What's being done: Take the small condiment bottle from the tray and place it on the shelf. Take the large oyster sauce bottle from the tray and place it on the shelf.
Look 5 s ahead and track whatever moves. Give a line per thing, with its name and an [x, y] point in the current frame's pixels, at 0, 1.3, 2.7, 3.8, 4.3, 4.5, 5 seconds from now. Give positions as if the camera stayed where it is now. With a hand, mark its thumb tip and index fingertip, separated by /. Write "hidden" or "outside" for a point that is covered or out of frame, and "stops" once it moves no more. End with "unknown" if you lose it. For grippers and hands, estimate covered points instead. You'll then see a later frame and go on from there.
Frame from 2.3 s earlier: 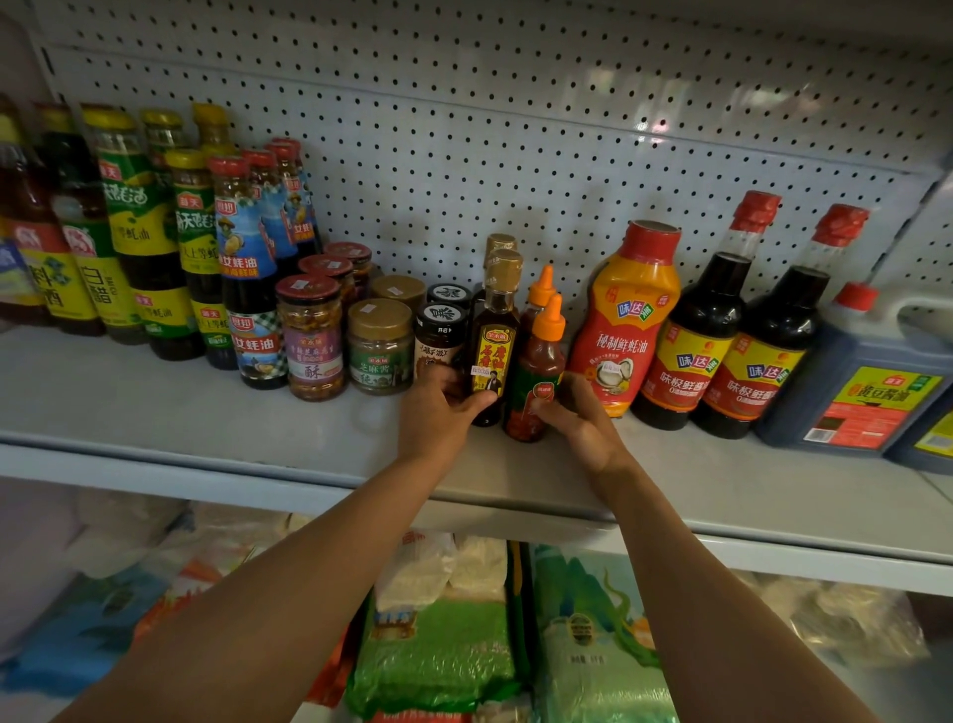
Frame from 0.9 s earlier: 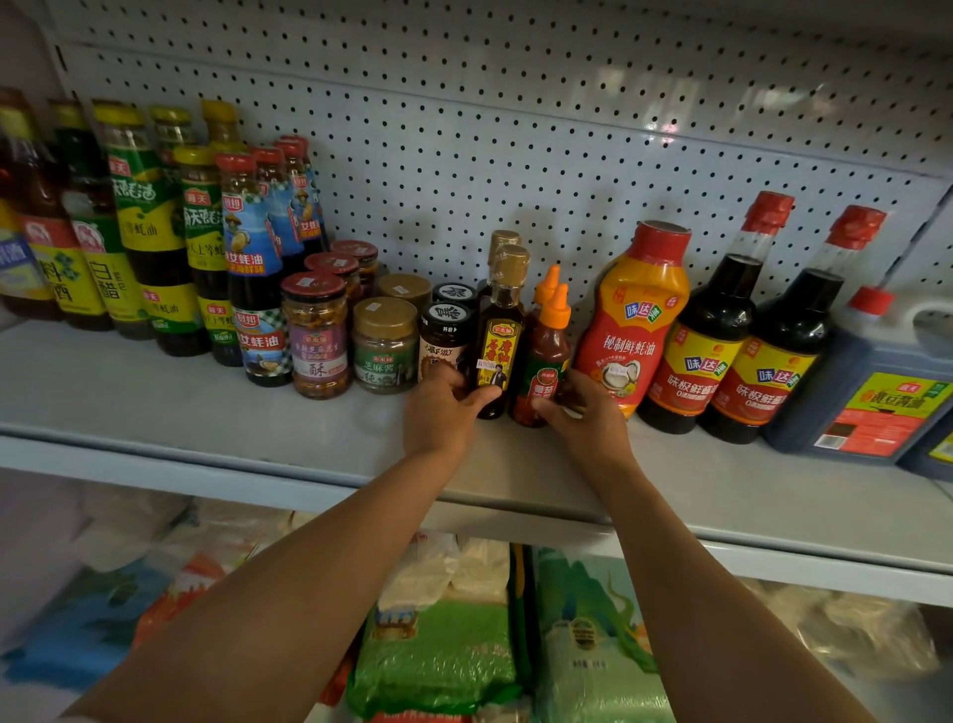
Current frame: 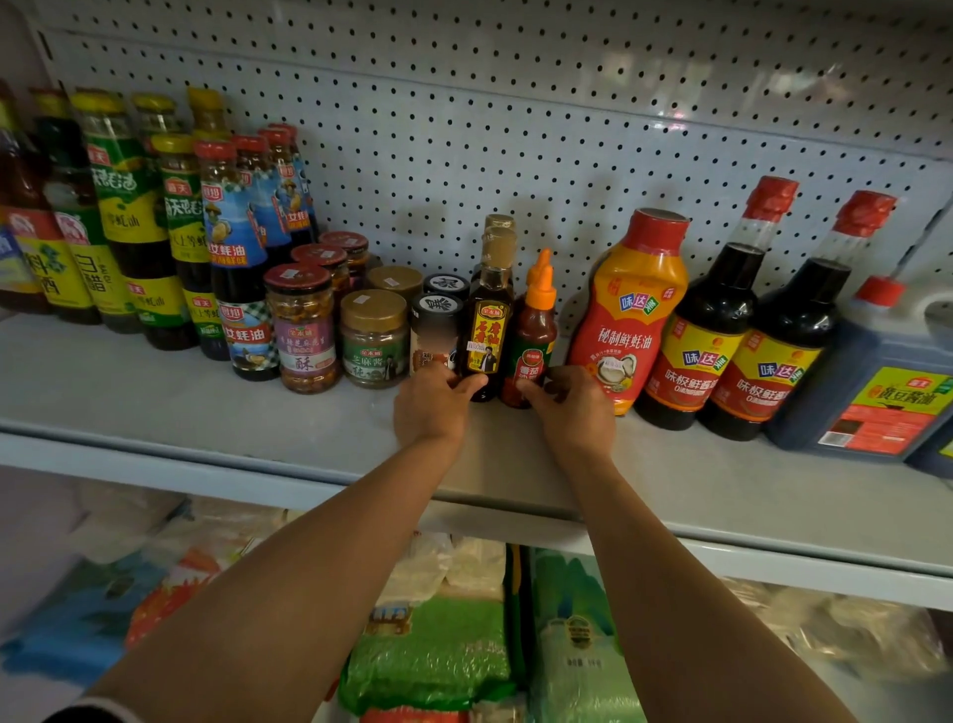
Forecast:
large orange oyster sauce bottle: hidden hidden outside outside outside outside [666, 375]
left hand: [483, 373]/[462, 389] [412, 655]/[383, 566] outside outside outside/[434, 658] [467, 671]/[473, 552] [723, 304]/[728, 196]
right hand: [522, 379]/[550, 374] [483, 613]/[532, 561] outside outside outside outside [658, 456]/[666, 409]

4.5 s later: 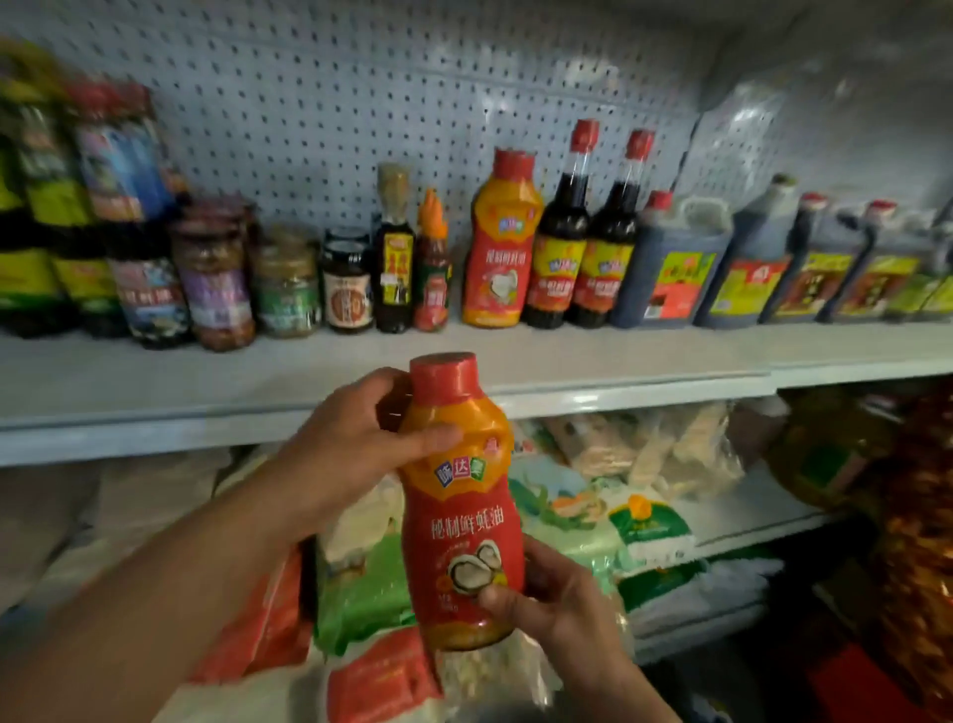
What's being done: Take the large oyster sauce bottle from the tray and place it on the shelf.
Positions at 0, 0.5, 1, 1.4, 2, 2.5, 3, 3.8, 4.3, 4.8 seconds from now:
large orange oyster sauce bottle: [460, 504] [538, 259] [521, 268] [518, 268] [514, 266] [511, 264] [508, 267] [508, 267] [499, 264] [487, 257]
large orange oyster sauce bottle: [502, 241] [494, 244] [486, 246] [486, 240] [483, 241] [490, 236] [481, 237] [483, 235] [479, 233] [476, 225]
left hand: [462, 436]/[441, 388] [568, 190]/[557, 119] [545, 221]/[541, 161] [542, 206]/[534, 164] [531, 206]/[530, 159] [535, 203]/[532, 158] [524, 205]/[529, 156] [526, 203]/[527, 153] [515, 219]/[518, 152] [506, 214]/[503, 151]
right hand: [475, 616]/[474, 555] [547, 313]/[545, 288] [530, 309]/[533, 284] [526, 311]/[528, 285] [524, 308]/[529, 282] [520, 307]/[526, 282] [517, 310]/[525, 284] [517, 309]/[523, 285] [509, 302]/[514, 280] [495, 296]/[507, 276]

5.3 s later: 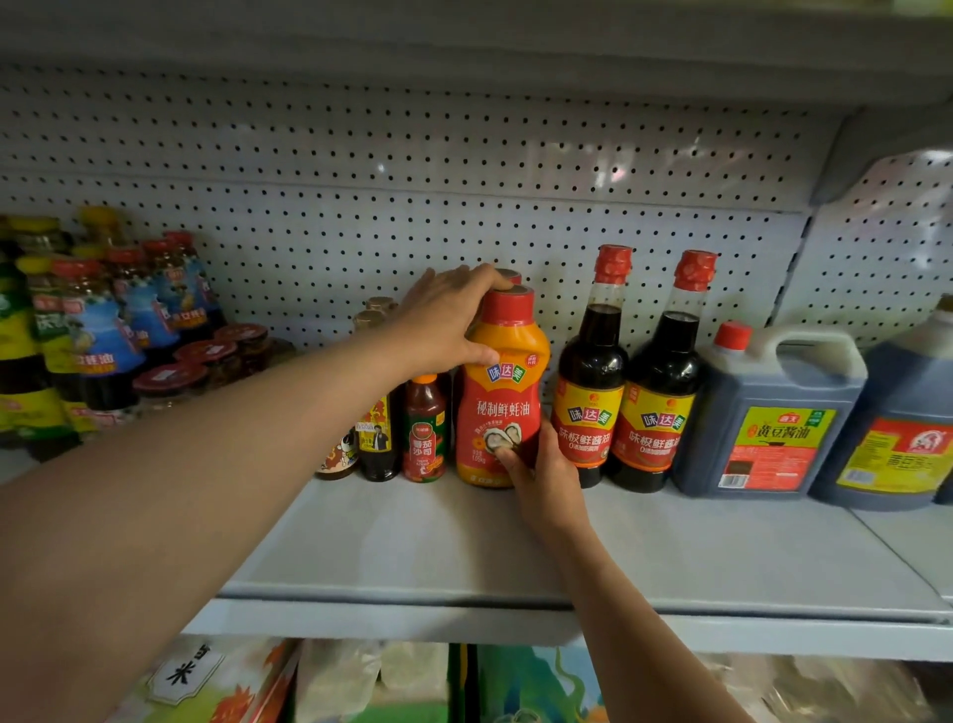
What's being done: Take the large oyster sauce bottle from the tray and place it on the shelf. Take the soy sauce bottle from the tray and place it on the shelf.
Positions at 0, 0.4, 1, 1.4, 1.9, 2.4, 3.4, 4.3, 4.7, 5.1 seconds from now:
left hand: [503, 359]/[506, 279] [424, 435]/[397, 318] outside outside outside outside outside outside outside outside
right hand: [497, 446]/[526, 415] [512, 481]/[542, 459] outside outside outside outside outside outside outside outside

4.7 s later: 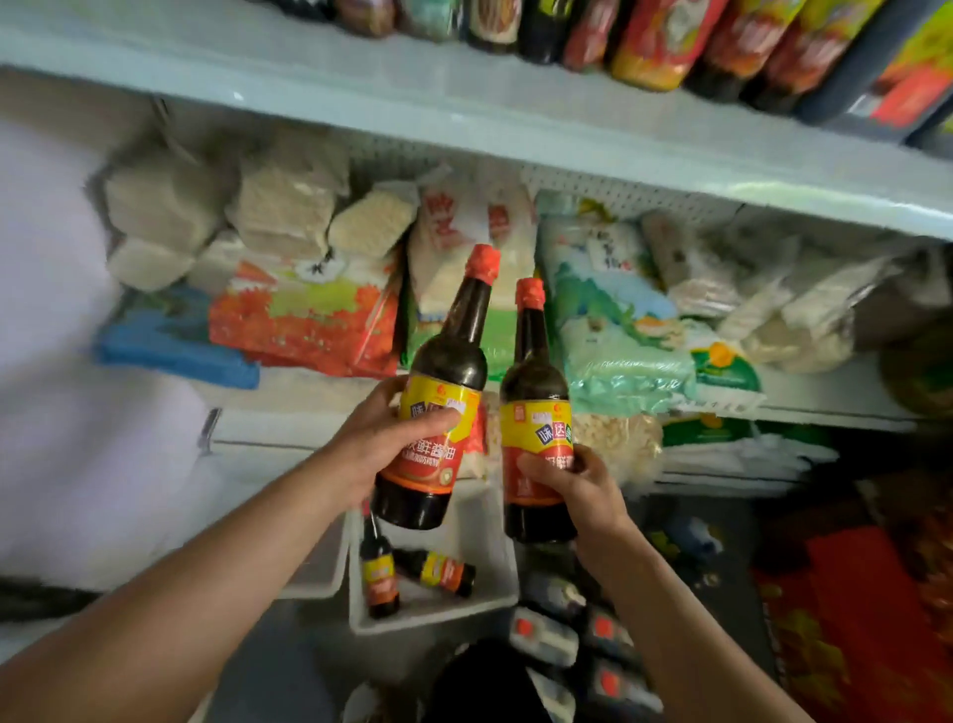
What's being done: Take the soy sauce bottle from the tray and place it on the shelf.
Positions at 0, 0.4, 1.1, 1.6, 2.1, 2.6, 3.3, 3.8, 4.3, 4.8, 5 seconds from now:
soy sauce bottle with red cap: [749, 33] [749, 33] [749, 33] [749, 33] [749, 33] [749, 33] [749, 33] outside outside outside outside
soy sauce bottle with red cap: [812, 42] [812, 42] [812, 42] [812, 42] [812, 42] [812, 42] [812, 42] outside outside outside outside
soy sauce bottle with red cap: [439, 402] [685, 91] outside outside outside outside outside outside outside outside outside
soy sauce bottle with red cap: [536, 425] [841, 159] [910, 8] [896, 1] outside outside outside outside outside outside outside
left hand: [458, 423]/[436, 385] [698, 148]/[627, 148] [819, 49]/outside [782, 101]/[741, 52] [778, 102]/[741, 57] [776, 99]/[745, 50] [774, 101]/[767, 46] [766, 95]/[720, 56] [749, 100]/[709, 60] [739, 79]/[686, 66] [736, 69]/[673, 66]
right hand: [514, 469]/[537, 452] [746, 243]/[756, 225] [808, 91]/[866, 59] [803, 89]/[823, 67] [803, 89]/[823, 62] [788, 84]/[809, 60] [811, 85]/[821, 67] [813, 85]/[820, 70] [820, 79]/[827, 69] [798, 77]/[818, 63] [792, 70]/[805, 60]

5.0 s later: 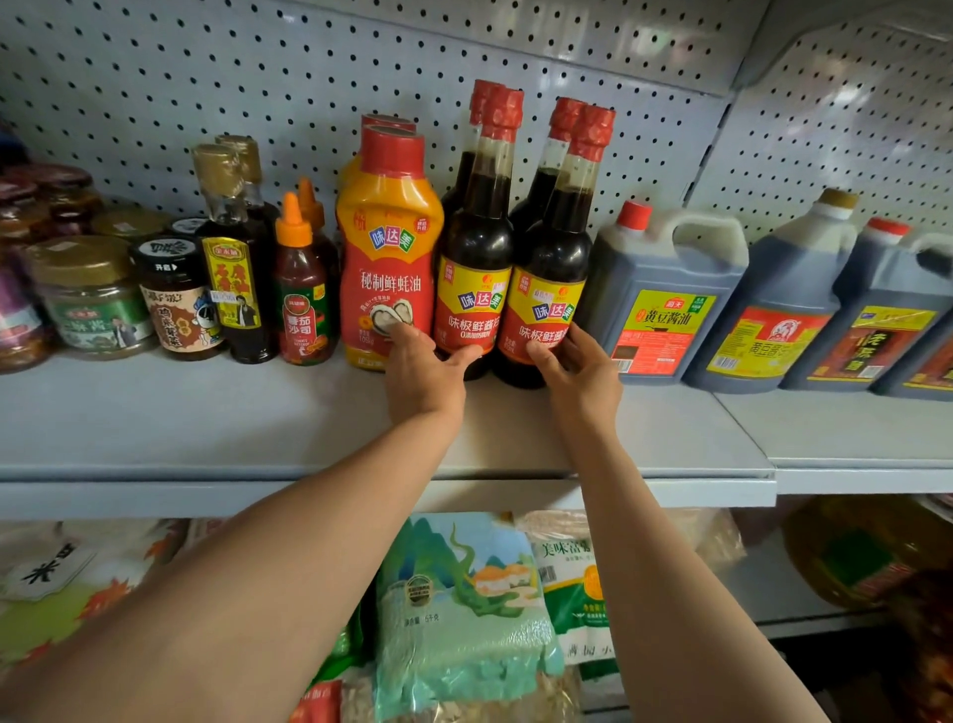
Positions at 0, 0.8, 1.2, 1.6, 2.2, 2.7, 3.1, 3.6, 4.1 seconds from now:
left hand: [477, 341]/[417, 337] [387, 399]/[326, 377] [113, 603]/[58, 498] outside outside outside outside outside outside
right hand: [531, 342]/[547, 327] [487, 411]/[545, 372] [276, 585]/[328, 471] outside/[165, 634] outside outside outside outside outside

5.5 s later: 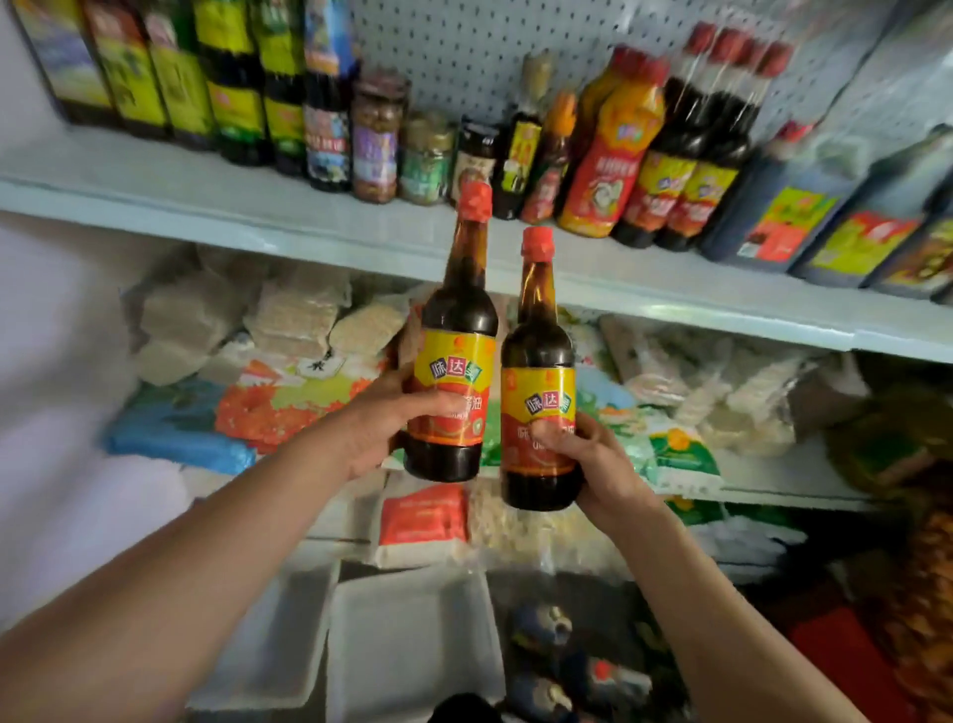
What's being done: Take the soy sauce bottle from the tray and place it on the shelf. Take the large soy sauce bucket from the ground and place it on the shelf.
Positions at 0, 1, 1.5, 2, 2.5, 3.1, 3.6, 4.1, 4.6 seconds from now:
soy sauce bottle with red cap: [675, 101] [675, 101] [675, 101] [666, 117] [655, 114] [648, 112] [644, 119] [644, 119] hidden
soy sauce bottle with red cap: [721, 113] [721, 113] [721, 113] [713, 125] [700, 125] [697, 123] [692, 131] [692, 131] hidden
soy sauce bottle with red cap: [673, 155] [673, 155] [673, 155] [661, 142] [655, 136] [650, 132] [648, 142] [648, 142] hidden
soy sauce bottle with red cap: [718, 164] [718, 164] [718, 164] [712, 152] [698, 148] [694, 143] [691, 154] [691, 154] hidden
soy sauce bottle with red cap: [456, 350] [677, 184] [677, 181] [674, 175] [670, 167] [663, 164] [668, 166] [663, 176] [663, 176]
soy sauce bottle with red cap: [539, 385] [745, 200] [738, 196] [731, 186] [720, 177] [715, 173] [714, 178] [710, 186] [710, 186]
left hand: [467, 412]/[463, 375] [682, 243]/[661, 199] [674, 236]/[647, 191] [669, 225]/[639, 200] [661, 221]/[628, 208] [654, 230]/[618, 228] [657, 234]/[626, 231] [633, 309]/[598, 268] [568, 575]/[537, 494]
right hand: [530, 437]/[527, 416] [720, 245]/[723, 224] [707, 254]/[719, 232] [705, 242]/[716, 229] [694, 229]/[707, 219] [687, 232]/[696, 218] [692, 230]/[701, 224] [689, 325]/[718, 292] [659, 595]/[685, 523]

